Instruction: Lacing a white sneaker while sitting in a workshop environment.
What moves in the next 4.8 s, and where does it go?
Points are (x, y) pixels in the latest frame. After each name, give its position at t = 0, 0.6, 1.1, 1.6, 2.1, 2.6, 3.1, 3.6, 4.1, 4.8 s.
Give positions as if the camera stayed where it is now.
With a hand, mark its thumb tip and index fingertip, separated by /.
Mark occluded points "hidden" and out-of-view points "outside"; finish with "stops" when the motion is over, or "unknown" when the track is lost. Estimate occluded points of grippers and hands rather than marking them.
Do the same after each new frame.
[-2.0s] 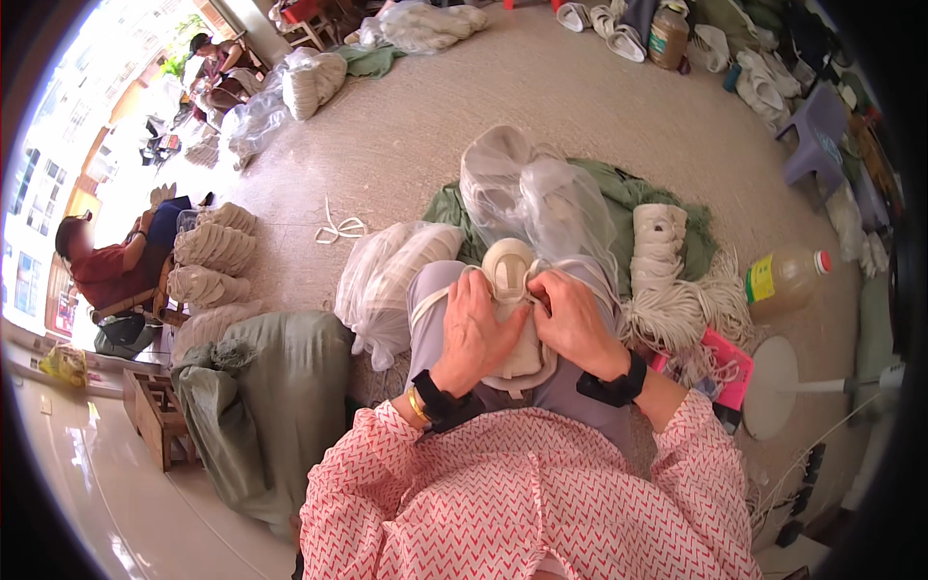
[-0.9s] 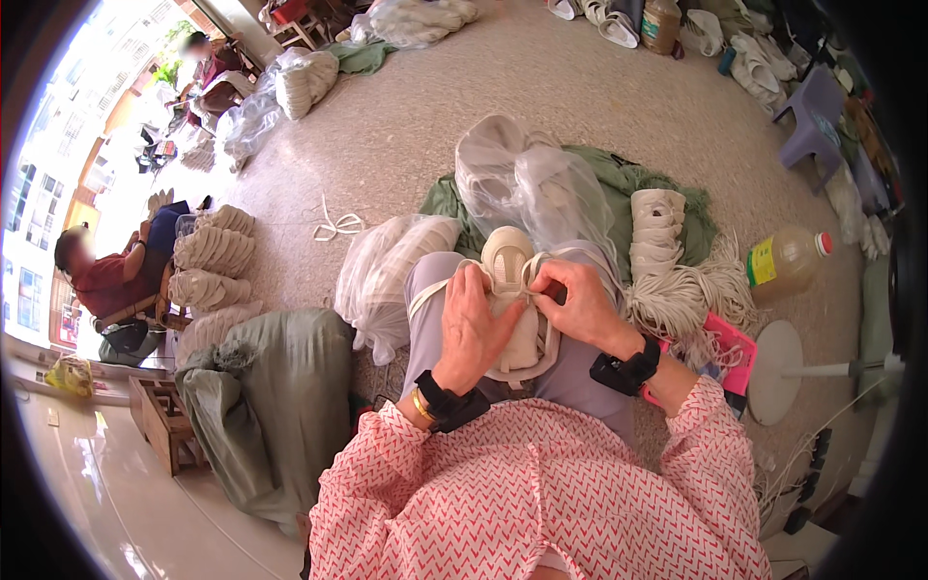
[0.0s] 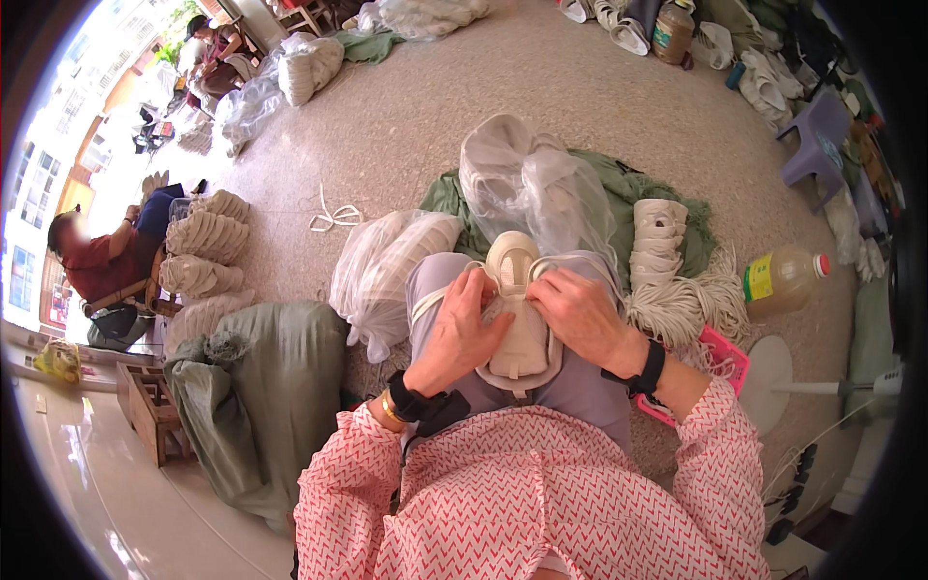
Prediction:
left hand: (506, 312)/(488, 290) (495, 312)/(490, 290) (496, 305)/(490, 287) (497, 309)/(502, 286) (497, 311)/(503, 289) (494, 308)/(502, 293) (497, 304)/(500, 291) (503, 319)/(497, 305) (499, 321)/(495, 305) (500, 336)/(501, 323)
right hand: (539, 302)/(537, 297) (534, 318)/(536, 311) (513, 309)/(513, 302) (512, 303)/(517, 294) (513, 305)/(518, 298) (513, 305)/(519, 299) (528, 323)/(535, 320) (525, 317)/(526, 310) (524, 319)/(524, 310) (538, 381)/(544, 373)

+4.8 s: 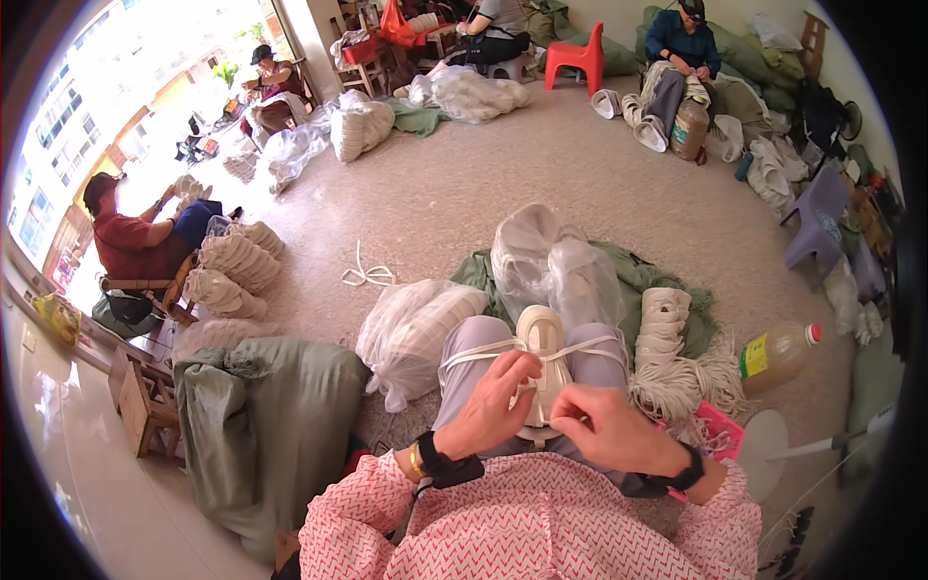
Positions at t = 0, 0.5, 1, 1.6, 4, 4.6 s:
flat white shoelace: (539, 358) (559, 364) (563, 353) (560, 356) (546, 367) (537, 364)
left hand: (528, 384)/(531, 372) (552, 380)/(551, 377) (561, 367)/(559, 367) (557, 364)/(554, 363) (485, 397)/(474, 392) (367, 411)/(356, 419)
right hand: (560, 418)/(566, 412) (575, 372)/(572, 367) (576, 337)/(569, 334) (565, 359)/(564, 343) (712, 359)/(709, 350) (573, 397)/(580, 380)

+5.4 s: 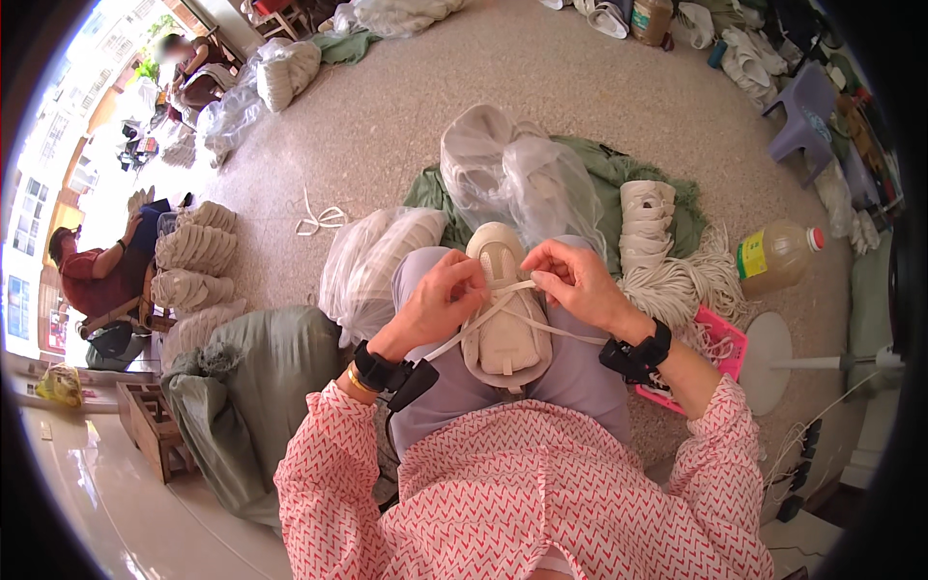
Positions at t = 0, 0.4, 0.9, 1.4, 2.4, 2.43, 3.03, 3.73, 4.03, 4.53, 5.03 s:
left hand: (484, 295)/(475, 291) (471, 286)/(461, 295) (475, 290)/(467, 291) (468, 285)/(466, 281) (485, 322)/(468, 315) (486, 322)/(468, 316) (438, 370)/(423, 370) (446, 352)/(432, 359) (449, 363)/(439, 371) (443, 347)/(430, 348) (439, 341)/(428, 342)
right hand: (536, 274)/(526, 268) (530, 260)/(528, 266) (526, 256)/(526, 264) (544, 327)/(554, 325) (539, 325)/(549, 311) (535, 326)/(545, 311) (529, 323)/(538, 306) (529, 315)/(522, 294) (528, 321)/(520, 299) (550, 339)/(541, 314) (573, 318)/(568, 308)

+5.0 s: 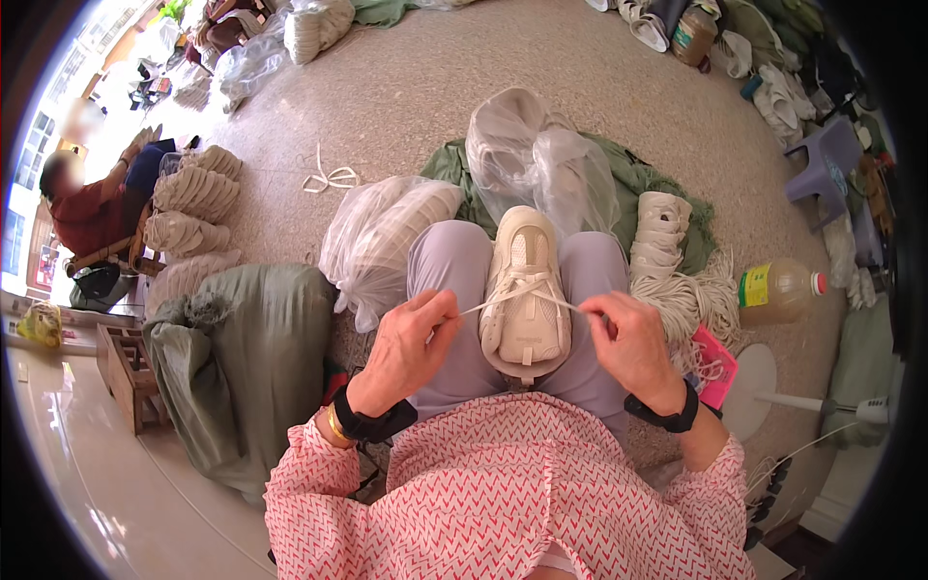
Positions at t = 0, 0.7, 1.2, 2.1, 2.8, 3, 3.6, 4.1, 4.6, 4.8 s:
left hand: (456, 319)/(446, 319) (409, 313)/(401, 311) (354, 306)/(351, 304) (163, 313)/(161, 315) (153, 305)/(152, 305) (166, 286)/(163, 286) (197, 233)/(199, 235) (464, 339)/(457, 337) (475, 293)/(469, 291) (478, 290)/(473, 288)
right hand: (594, 316)/(592, 306) (647, 300)/(642, 292) (692, 304)/(689, 295) (773, 316)/(771, 310) (797, 337)/(797, 333) (796, 352)/(794, 351) (782, 314)/(780, 319) (589, 331)/(585, 321) (569, 276)/(562, 253) (562, 276)/(556, 255)

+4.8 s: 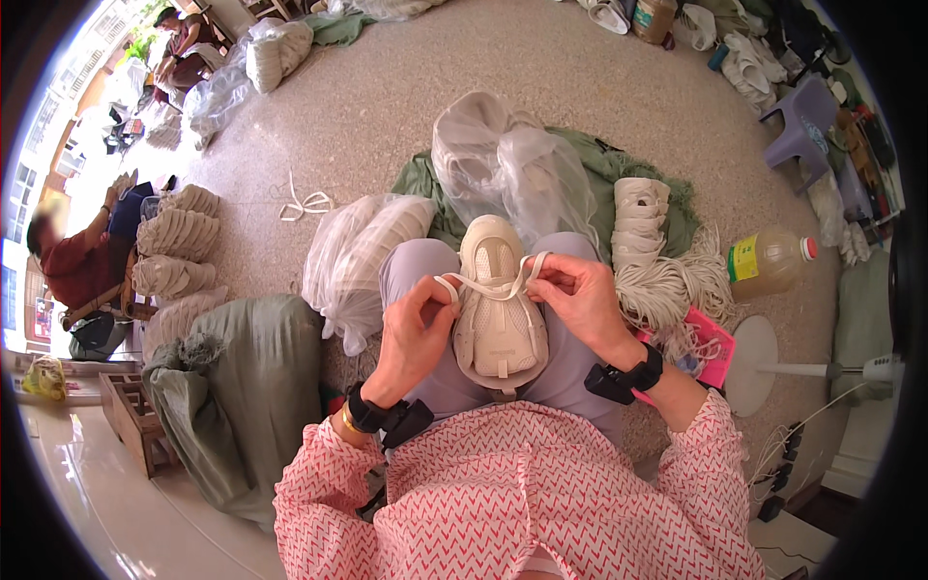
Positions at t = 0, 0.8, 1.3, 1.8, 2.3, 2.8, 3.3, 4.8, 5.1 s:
left hand: (450, 307)/(445, 305) (463, 290)/(458, 290) (466, 296)/(458, 295) (469, 294)/(453, 293) (470, 295)/(462, 292) (476, 315)/(466, 295) (473, 316)/(472, 292) (511, 348)/(516, 338) (488, 308)/(492, 314)
right hand: (532, 282)/(524, 262) (527, 287)/(531, 281) (529, 289)/(533, 285) (531, 303)/(529, 290) (535, 312)/(530, 297) (517, 322)/(511, 310) (483, 309)/(487, 300) (535, 339)/(543, 338) (548, 334)/(556, 336)

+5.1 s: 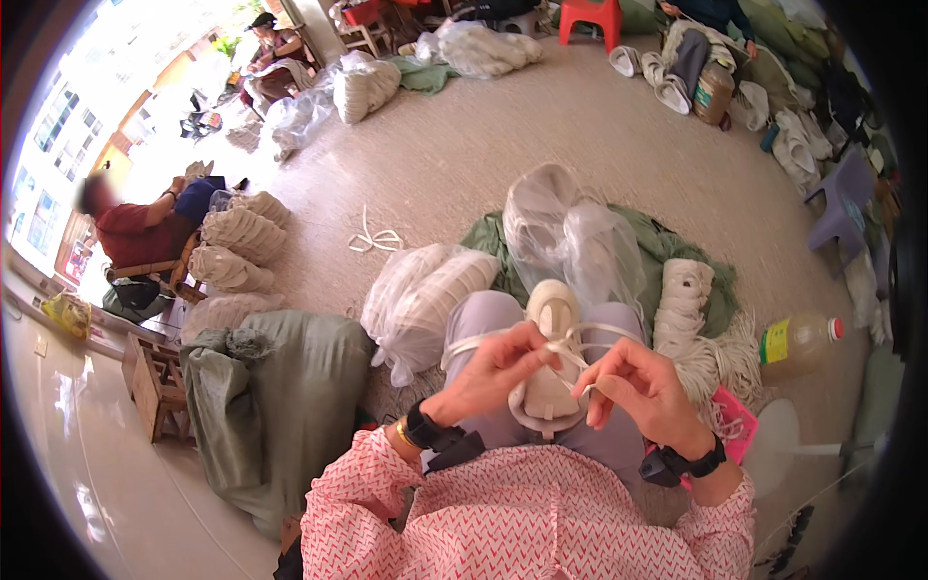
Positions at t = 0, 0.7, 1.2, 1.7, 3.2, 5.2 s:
left hand: (545, 354)/(546, 361) (358, 350)/(347, 352) (513, 353)/(502, 354) (522, 353)/(515, 355) (531, 363)/(518, 361) (518, 374)/(508, 368)
right hand: (595, 379)/(601, 381) (724, 367)/(722, 368) (585, 367)/(585, 364) (632, 406)/(636, 411) (579, 360)/(586, 358) (580, 361)/(584, 353)

